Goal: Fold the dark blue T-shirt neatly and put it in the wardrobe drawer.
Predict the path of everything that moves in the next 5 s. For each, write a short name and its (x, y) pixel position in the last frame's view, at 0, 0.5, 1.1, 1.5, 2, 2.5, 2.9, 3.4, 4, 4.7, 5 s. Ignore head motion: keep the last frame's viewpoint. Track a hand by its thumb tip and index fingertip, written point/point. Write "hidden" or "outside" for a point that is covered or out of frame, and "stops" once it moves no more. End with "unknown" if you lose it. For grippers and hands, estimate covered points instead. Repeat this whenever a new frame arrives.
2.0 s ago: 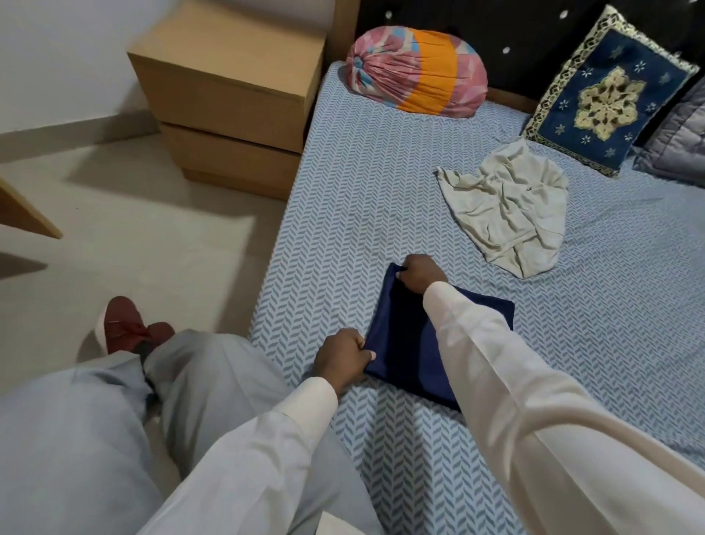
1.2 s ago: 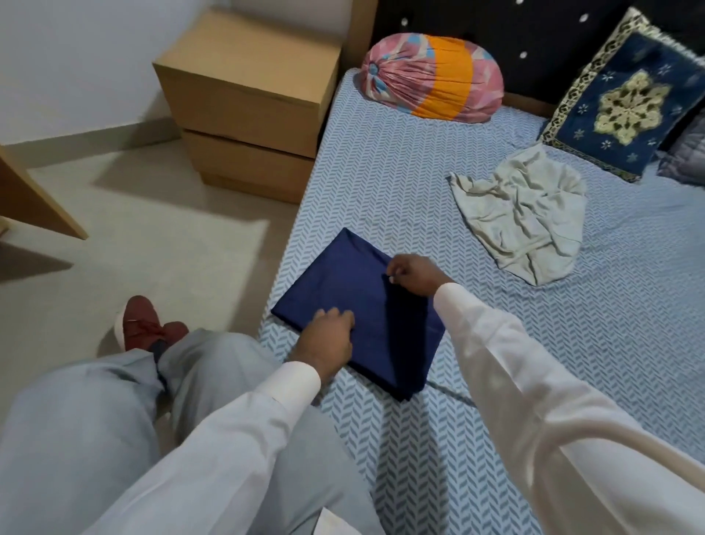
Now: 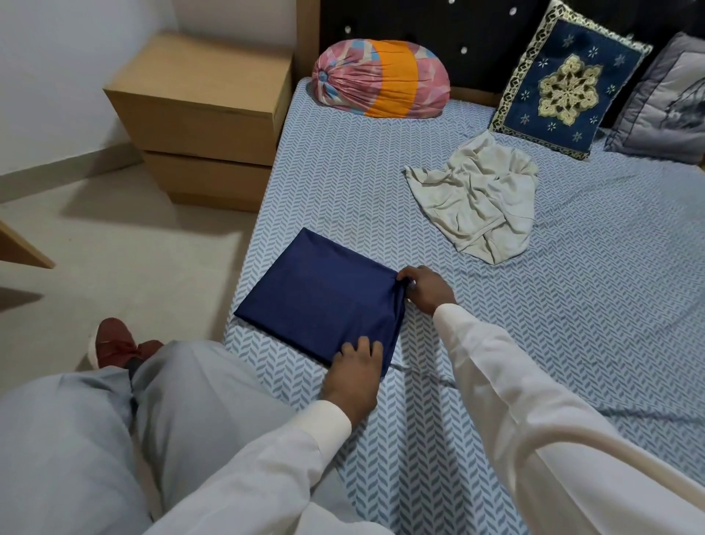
dark blue T-shirt: (324, 298) (350, 282) (384, 348) (372, 316) (367, 319) (347, 355) (350, 352) (348, 352) (350, 346) (367, 352) (350, 329)
left hand: (366, 380)/(368, 356) (314, 309)/(311, 302) (297, 280)/(293, 283) (316, 247)/(308, 240) (329, 371)/(310, 367) (283, 395)/(266, 393) (283, 297)/(289, 302) (309, 272)/(309, 281) (311, 262)/(309, 275) (367, 332)/(365, 321) (377, 379)/(387, 346)
right hand: (410, 290)/(397, 282) (419, 268)/(420, 260) (457, 268)/(465, 273) (428, 247)/(448, 246) (416, 357)/(431, 363) (391, 430)/(401, 423) (416, 309)/(419, 313) (418, 302)/(416, 305) (416, 298)/(424, 305) (419, 324)/(433, 333) (391, 417)/(409, 405)

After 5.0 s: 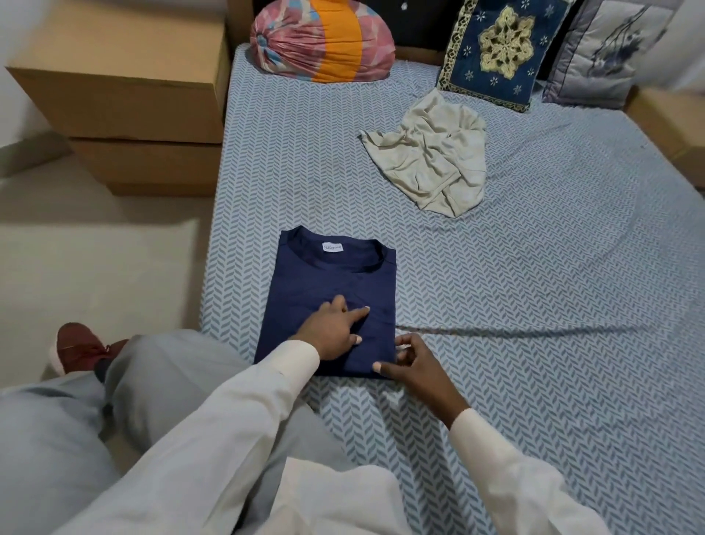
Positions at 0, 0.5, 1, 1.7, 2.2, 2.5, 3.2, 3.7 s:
dark blue T-shirt: (328, 293) (332, 309) (334, 312) (332, 309) (334, 305) (332, 302) (166, 204) hidden
left hand: (360, 336)/(365, 305) (323, 371)/(309, 376) (284, 330)/(261, 312) (294, 289)/(288, 257) (297, 284)/(294, 243) (290, 284)/(291, 238) (140, 211)/(152, 137) unknown
right hand: (377, 367)/(393, 354) (352, 358)/(358, 342) (376, 364)/(390, 354) (372, 296)/(390, 264) (376, 297)/(380, 263) (376, 294)/(381, 254) (259, 206)/(262, 146) outside

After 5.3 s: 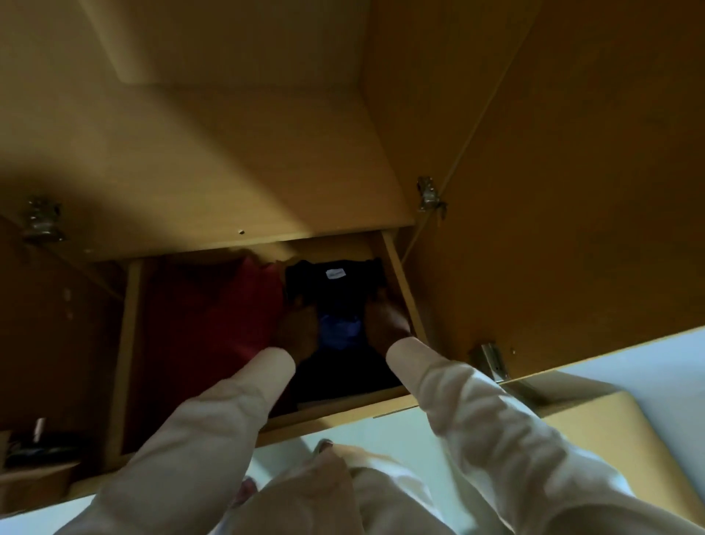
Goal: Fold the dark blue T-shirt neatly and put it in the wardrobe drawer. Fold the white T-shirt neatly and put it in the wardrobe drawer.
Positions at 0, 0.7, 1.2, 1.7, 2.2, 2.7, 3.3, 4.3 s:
dark blue T-shirt: hidden (339, 328) (341, 329) (326, 371) hidden hidden hidden hidden

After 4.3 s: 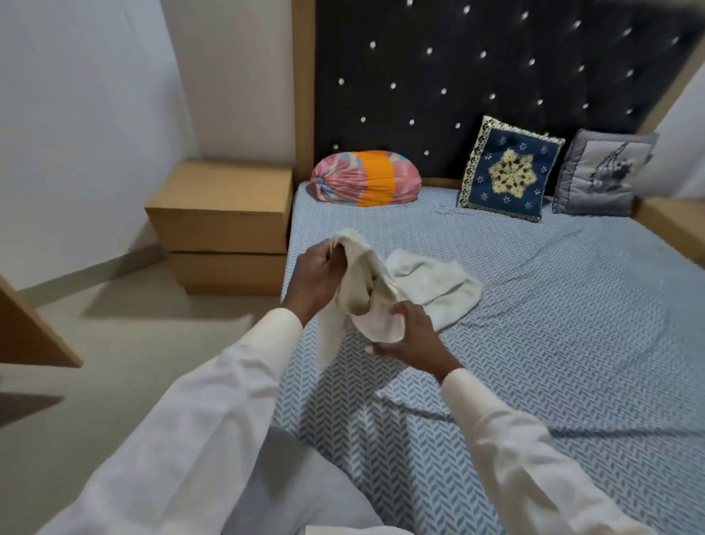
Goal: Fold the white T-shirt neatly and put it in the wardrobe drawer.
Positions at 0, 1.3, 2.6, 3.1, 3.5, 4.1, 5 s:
white T-shirt: (386, 292) (328, 244) (438, 345) (434, 328) (449, 349) (451, 344) (440, 324)
left hand: (348, 240)/(342, 267) (174, 123)/(202, 122) (351, 377)/(345, 370) (301, 322)/(303, 327) (374, 372)/(369, 374) (394, 383)/(392, 386) (338, 297)/(341, 288)
right hand: (365, 354)/(388, 313) (310, 221)/(303, 208) (469, 385)/(479, 371) (617, 358)/(625, 346) (509, 395)/(519, 378) (415, 410)/(415, 388) (511, 372)/(509, 363)

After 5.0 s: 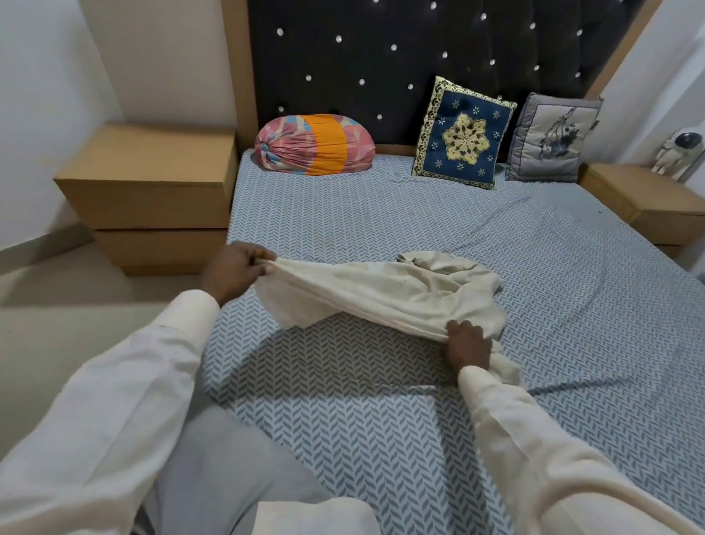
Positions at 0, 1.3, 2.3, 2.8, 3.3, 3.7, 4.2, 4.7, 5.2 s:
white T-shirt: (391, 295) (334, 246) (339, 255) (352, 310) (349, 216) (358, 85) (342, 250) (348, 311) (350, 342)
left hand: (270, 271)/(273, 262) (195, 164)/(201, 162) (199, 186)/(206, 178) (238, 321)/(233, 315) (253, 133)/(262, 129) (198, 16)/outside (239, 308)/(248, 303) (226, 385)/(230, 376) (254, 438)/(237, 418)
right hand: (454, 338)/(452, 329) (419, 230)/(425, 236) (427, 235)/(447, 243) unknown

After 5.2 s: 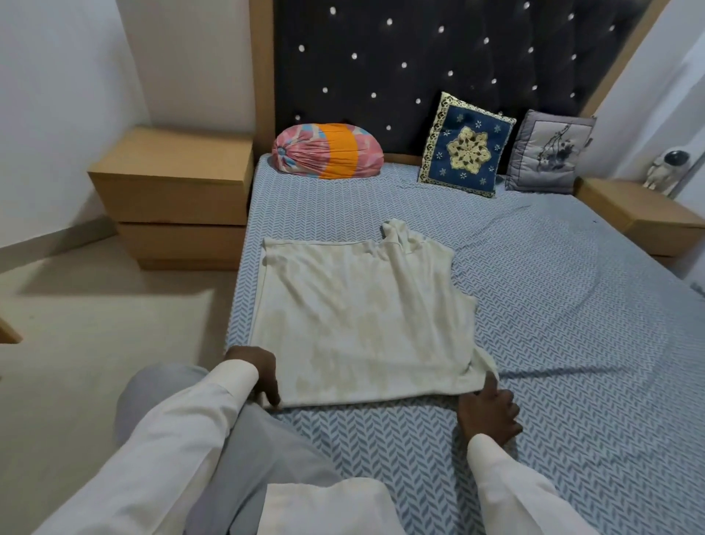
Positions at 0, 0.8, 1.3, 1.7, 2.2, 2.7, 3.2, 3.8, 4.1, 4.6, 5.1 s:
white T-shirt: (366, 320) (371, 319) (369, 322) (376, 322) (377, 325) (372, 329) (385, 319) (414, 317) (384, 274) (357, 263) (383, 254)
left hand: (278, 401)/(261, 384) (326, 370)/(332, 327) (327, 369)/(334, 324) (351, 348)/(346, 308) (355, 351)/(350, 303) (354, 348)/(350, 303) (297, 397)/(303, 373) (341, 286)/(356, 291) (309, 185)/(315, 190) (327, 299)/(290, 289) (296, 255)/(292, 259)
right hand: (470, 395)/(488, 381) (527, 385)/(529, 382) (501, 355)/(504, 367) (518, 334)/(525, 338) (508, 313)/(518, 313) (477, 309)/(507, 307) (451, 403)/(451, 380) (476, 268)/(447, 273) (439, 191)/(432, 195) (391, 303)/(425, 290) (507, 259)/(504, 266)

